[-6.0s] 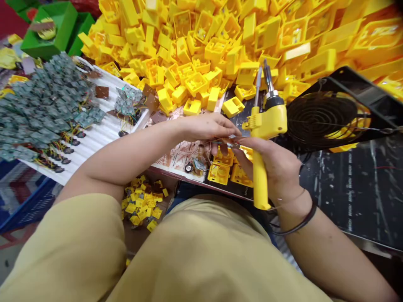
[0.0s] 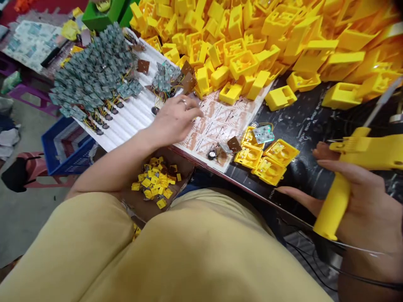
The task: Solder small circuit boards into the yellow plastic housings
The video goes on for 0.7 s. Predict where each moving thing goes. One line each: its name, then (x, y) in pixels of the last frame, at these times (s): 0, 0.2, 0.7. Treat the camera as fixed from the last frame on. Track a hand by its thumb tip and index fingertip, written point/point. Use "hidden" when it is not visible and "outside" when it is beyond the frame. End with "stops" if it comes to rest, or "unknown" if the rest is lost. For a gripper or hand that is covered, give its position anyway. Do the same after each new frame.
yellow soldering gun: (365, 153) (355, 152) (379, 137)
small circuit board with wires: (193, 107) (192, 107) (246, 119)
left hand: (198, 125)/(206, 121) (186, 114)/(186, 118) (265, 108)/(254, 112)
right hand: (274, 188)/(320, 152) (277, 182)/(314, 156) (272, 170)/(307, 151)

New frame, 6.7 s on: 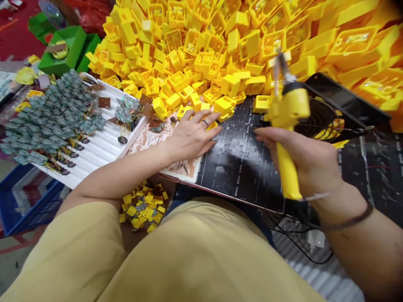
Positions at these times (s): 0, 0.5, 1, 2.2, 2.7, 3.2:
yellow soldering gun: (288, 111) (234, 99) (272, 123) (309, 172) (307, 174) (302, 149)
yellow plastic housing: hidden (202, 145) (202, 167) stops
yellow plastic housing: hidden (209, 126) (214, 146) (224, 159) stops
yellow plastic housing: hidden (227, 126) (238, 148) (252, 150) (250, 155) (247, 161)
yellow plastic housing: hidden hidden (238, 167) (275, 183) (273, 181) (276, 175)
left hand: (212, 140)/(219, 128) (204, 153)/(211, 137) (219, 153)/(218, 132) (249, 156)/(257, 148) (258, 169)/(257, 153) (205, 173)/(214, 148)
right hand: (261, 146)/(251, 134) (221, 132)/(219, 120) (233, 158)/(243, 139) (264, 190)/(278, 180) (269, 191)/(275, 182) (264, 179)/(272, 164)

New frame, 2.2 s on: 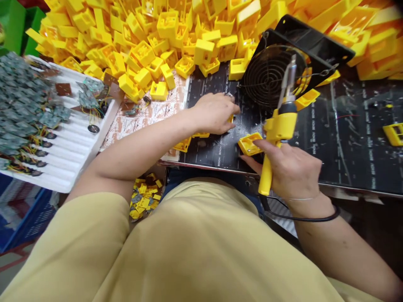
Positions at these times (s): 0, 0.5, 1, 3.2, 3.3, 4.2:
yellow soldering gun: (281, 128) (280, 131) (273, 107) hidden (192, 93) (187, 104)
yellow plastic housing: (183, 144) (183, 144) (183, 143) (193, 142) stops
yellow plastic housing: (231, 120) (226, 127) (219, 137) stops
small circuit board with wires: (130, 110) (130, 110) (130, 110) (170, 130) (173, 126) (170, 130)
left hand: (228, 126)/(236, 118) (237, 137)/(235, 123) (185, 150)/(192, 123) (175, 118)/(164, 127) (171, 124)/(160, 130) (170, 126)/(178, 129)
right hand: (243, 155)/(254, 142) (248, 156)/(253, 146) (243, 146)/(247, 128) unknown

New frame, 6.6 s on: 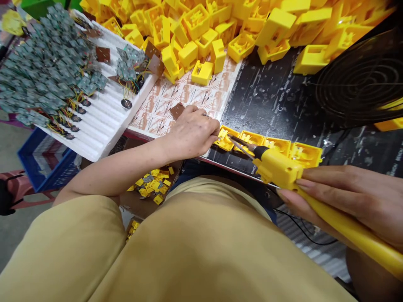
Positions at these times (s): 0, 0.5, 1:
yellow soldering gun: (280, 169) (277, 167) (273, 165)
left hand: (214, 135)/(211, 139) (215, 130)/(215, 132) (214, 130)/(216, 131)

